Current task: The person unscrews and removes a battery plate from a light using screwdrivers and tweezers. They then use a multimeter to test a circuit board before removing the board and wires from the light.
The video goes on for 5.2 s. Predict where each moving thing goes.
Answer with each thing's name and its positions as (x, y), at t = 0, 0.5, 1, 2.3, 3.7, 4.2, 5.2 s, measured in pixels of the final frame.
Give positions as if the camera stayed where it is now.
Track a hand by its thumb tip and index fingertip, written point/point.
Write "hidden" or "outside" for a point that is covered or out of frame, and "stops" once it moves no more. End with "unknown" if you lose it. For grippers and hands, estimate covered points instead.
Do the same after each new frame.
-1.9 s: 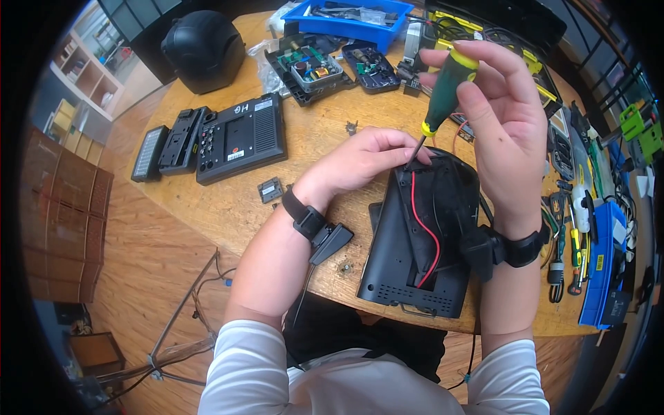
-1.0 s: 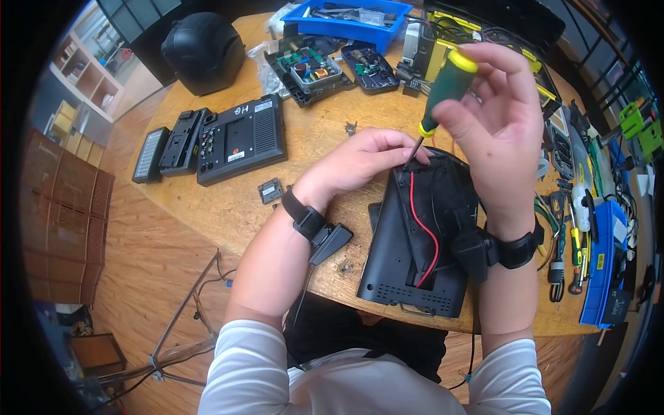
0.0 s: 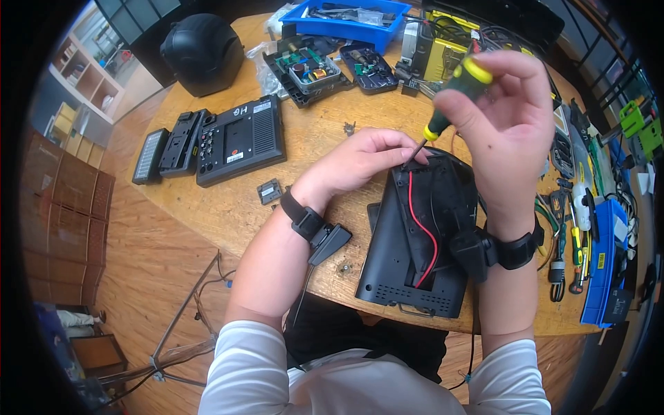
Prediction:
green and yellow screwdriver: (448, 106) (441, 100) (440, 99) (445, 100) (498, 161) stops
right hand: (454, 90)/(467, 46) (451, 88)/(463, 43) (439, 100)/(456, 38) (439, 96)/(447, 39) (519, 158)/(505, 147) stops

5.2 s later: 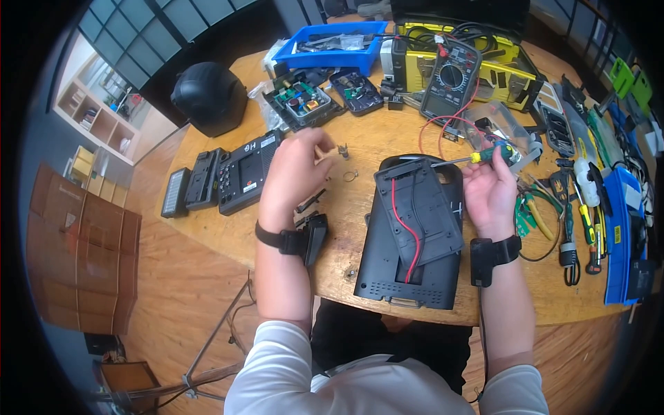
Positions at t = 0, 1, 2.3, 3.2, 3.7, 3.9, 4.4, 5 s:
small black plastic cover strip: (402, 169) hidden (379, 124) (374, 134) (349, 175) (354, 199) (335, 210) (303, 226)
left hand: (325, 165)/(324, 156) (401, 178)/(392, 173) (377, 135)/(379, 124) (372, 136)/(367, 110) (337, 175)/(339, 162) (348, 198)/(348, 189) (411, 214)/(405, 200) (394, 186)/(383, 186)
right hand: (500, 146)/(484, 140) (500, 147)/(486, 139) (505, 145)/(498, 144) (511, 148)/(498, 144) (505, 147)/(494, 143) stops

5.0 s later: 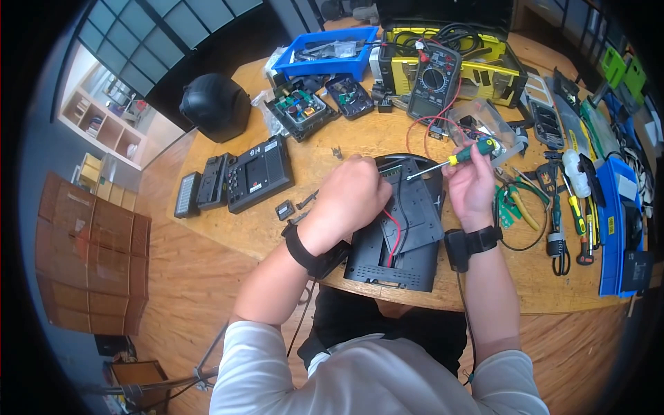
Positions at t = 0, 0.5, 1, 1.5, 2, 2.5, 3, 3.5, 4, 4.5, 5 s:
green and yellow screwdriver: (460, 158) (455, 159) (454, 161) (452, 161) (461, 164) (462, 169) (447, 169) (440, 170) stops
left hand: (378, 183)/(369, 183) (382, 186)/(371, 180) (391, 177)/(382, 173) (384, 171)/(385, 167) (388, 184)/(388, 178) (382, 186)/(382, 176) (393, 183)/(394, 172) (400, 177)/(398, 173) (403, 186)/(400, 183) (406, 189)/(403, 185) (383, 175)/(381, 165)
right hand: (476, 146)/(470, 142) (469, 147)/(466, 142) (468, 149)/(465, 144) (466, 149)/(463, 145) (476, 151)/(470, 147) (447, 158)/(442, 158) (426, 178)/(428, 186) (422, 182)/(432, 189) (423, 180)/(433, 188) (421, 180)/(430, 186) (421, 183)/(426, 187)

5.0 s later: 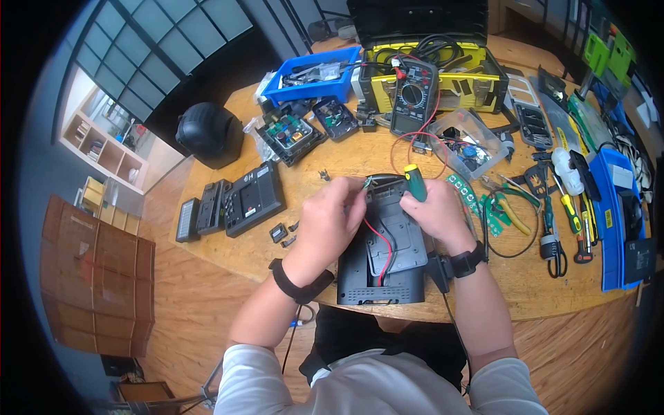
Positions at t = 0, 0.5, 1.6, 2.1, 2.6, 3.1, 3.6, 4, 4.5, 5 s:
green and yellow screwdriver: (416, 186) (424, 185) (437, 196) (440, 202) (436, 202) (434, 203) (436, 205) (439, 205) (431, 191) (429, 183)
small green circuit board with pins and wires: (368, 183) (349, 195) (331, 229) (353, 220) (370, 216) (369, 219) (347, 226) (337, 245) (369, 189) (380, 184)
left hand: (362, 196)/(359, 187) (348, 208)/(341, 188) (339, 219)/(341, 203) (372, 214)/(373, 192) (381, 215)/(383, 195) (383, 211)/(380, 197) (367, 205)/(360, 196) (349, 239)/(337, 208) (362, 198)/(363, 189) (377, 183)/(377, 178)
right hand: (403, 199)/(409, 203) (406, 195)/(413, 202) (413, 204)/(426, 203) (412, 208)/(423, 204) (410, 211)/(411, 197) (409, 212)/(413, 203) (409, 213)/(419, 209) (410, 213)/(432, 212) (409, 196)/(415, 197) (409, 191)/(413, 194)

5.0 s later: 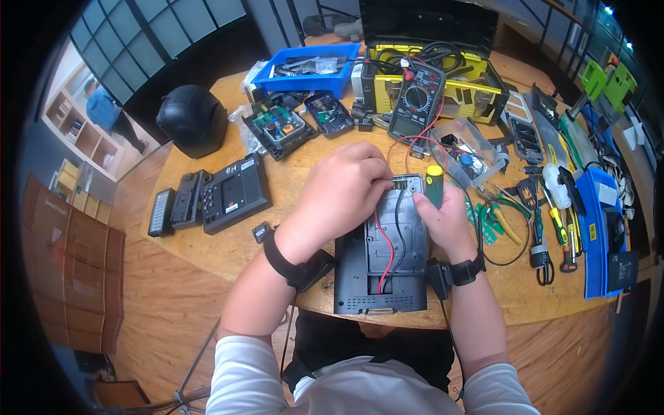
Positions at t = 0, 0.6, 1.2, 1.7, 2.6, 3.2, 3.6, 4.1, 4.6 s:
green and yellow screwdriver: (435, 189) (435, 189) (453, 195) (450, 185) (437, 162) (397, 180) (467, 177) (453, 233) (431, 243)
black battery plate: (397, 228) (398, 229) (404, 222) (408, 211) (390, 221) stops
small green circuit board with pins and wires: (397, 186) (390, 189) (382, 193) (382, 198) (334, 238) stops
left hand: (386, 185)/(386, 179) (382, 186)/(380, 182) (368, 198)/(367, 192) (373, 214)/(391, 177) (383, 206)/(389, 175) (382, 206)/(386, 177) (381, 201)/(385, 175) stops
right hand: (414, 195)/(417, 199) (414, 197)/(421, 200) (426, 203)/(438, 207) (429, 192)/(435, 192) (514, 156)/(498, 145) (423, 183)/(431, 175) (505, 174)/(501, 166) (446, 236)/(463, 223) (488, 252)/(491, 245)

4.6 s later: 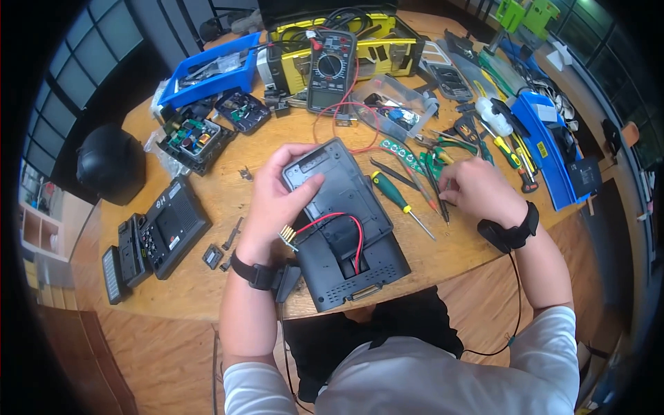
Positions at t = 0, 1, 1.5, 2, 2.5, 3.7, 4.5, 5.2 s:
black tweezers: (394, 174) (375, 144) (319, 136) (314, 131) (315, 132) (324, 144) (345, 125) (353, 110)
left hand: (323, 177)/(317, 150) (320, 177)/(316, 151) (317, 173)/(309, 151) (316, 177)/(311, 151) (317, 176)/(311, 151) (316, 177)/(311, 151) (316, 176)/(309, 153) (327, 190)/(322, 167)
right hand: (449, 196)/(449, 188) (394, 142)/(396, 135) (360, 142)/(351, 127) (351, 126)/(335, 123) (356, 126)/(336, 121) (346, 151)/(339, 139) (358, 133)/(354, 125) (368, 120)/(365, 110)

